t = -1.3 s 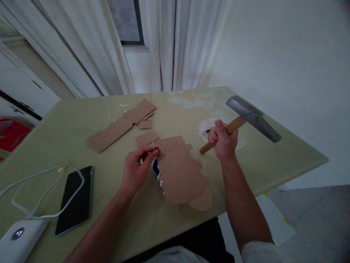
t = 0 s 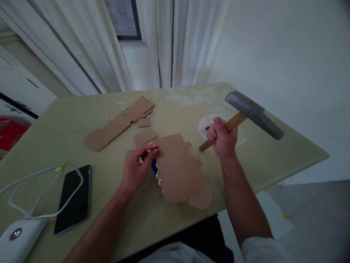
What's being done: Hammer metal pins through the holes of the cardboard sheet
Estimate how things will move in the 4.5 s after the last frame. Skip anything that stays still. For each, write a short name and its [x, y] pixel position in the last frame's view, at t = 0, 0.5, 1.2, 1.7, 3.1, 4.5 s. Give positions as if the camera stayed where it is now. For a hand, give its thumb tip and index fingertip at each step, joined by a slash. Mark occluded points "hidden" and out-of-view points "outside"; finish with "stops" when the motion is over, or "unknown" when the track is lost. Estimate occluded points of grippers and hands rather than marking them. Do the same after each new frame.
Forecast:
hammer with wooden handle: [239, 118] [240, 118] [239, 118] [239, 118] [235, 118] [171, 135]
right hand: [216, 117]/[219, 136] [216, 117]/[219, 135] [215, 117]/[219, 135] [215, 117]/[220, 135] [213, 116]/[218, 135] [169, 141]/[191, 146]

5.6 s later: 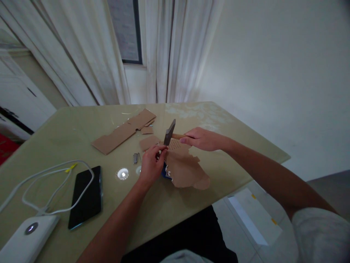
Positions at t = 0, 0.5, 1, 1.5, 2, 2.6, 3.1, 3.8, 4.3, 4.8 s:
hammer with wooden handle: [177, 136] [176, 136] [176, 135] [177, 136] [177, 136] [176, 137] [175, 142] [180, 134] [203, 115] [213, 119]
left hand: [165, 150]/[168, 149] [165, 150]/[168, 149] [165, 151]/[167, 150] [166, 151]/[168, 150] [169, 155]/[166, 149] [169, 156]/[166, 148] [169, 156]/[166, 148] [169, 156]/[166, 148] [168, 153]/[165, 147] [165, 154]/[163, 147]
right hand: [177, 140]/[192, 145] [177, 140]/[192, 144] [178, 140]/[192, 144] [178, 141]/[193, 144] [178, 141]/[192, 145] [177, 143]/[190, 147] [176, 146]/[189, 152] [180, 138]/[193, 144] [203, 115]/[200, 128] [212, 120]/[207, 132]

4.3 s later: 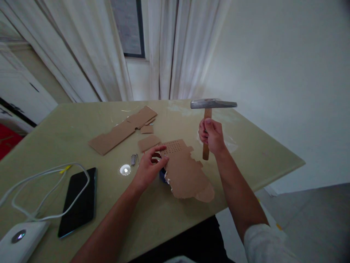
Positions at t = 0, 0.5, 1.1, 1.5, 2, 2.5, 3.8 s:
hammer with wooden handle: [208, 115] [219, 120] stops
perforated cardboard sheet: [185, 172] [183, 177] stops
left hand: [168, 156]/[165, 148] [165, 157]/[163, 148] [159, 154]/[159, 156] [162, 152]/[163, 159] [135, 150]/[131, 151] [135, 157]/[131, 155] [135, 158]/[133, 162]
right hand: [207, 116]/[204, 130] [218, 122]/[211, 134] stops

